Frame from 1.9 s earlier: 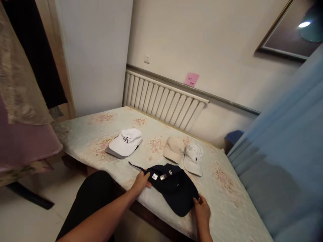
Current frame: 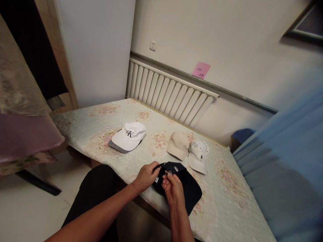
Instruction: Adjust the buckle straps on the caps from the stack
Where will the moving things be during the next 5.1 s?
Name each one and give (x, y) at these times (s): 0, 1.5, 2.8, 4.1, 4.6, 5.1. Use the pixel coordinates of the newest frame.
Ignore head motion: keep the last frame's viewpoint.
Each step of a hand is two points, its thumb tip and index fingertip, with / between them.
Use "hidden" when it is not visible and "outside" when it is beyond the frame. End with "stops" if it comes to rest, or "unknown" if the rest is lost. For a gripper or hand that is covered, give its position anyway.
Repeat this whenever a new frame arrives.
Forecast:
left hand: (158, 169)/(160, 170) (166, 175)/(164, 176) (163, 173)/(165, 178) (164, 178)/(163, 183) (164, 178)/(164, 181) (166, 178)/(166, 180)
right hand: (168, 172)/(167, 173) (168, 179)/(166, 176) (172, 175)/(172, 177) (171, 175)/(172, 177) (170, 176)/(171, 178) (170, 175)/(170, 178)

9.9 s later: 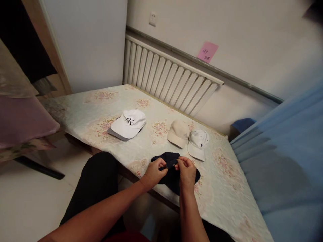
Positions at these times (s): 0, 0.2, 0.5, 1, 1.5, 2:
left hand: (165, 169)/(166, 167) (165, 169)/(165, 166) (165, 168)/(164, 166) (166, 166)/(163, 165) (166, 166)/(162, 166) (165, 165)/(162, 161)
right hand: (178, 160)/(180, 159) (179, 165)/(179, 167) (172, 163)/(172, 166) (170, 163)/(171, 166) (170, 164)/(171, 166) (171, 165)/(173, 159)

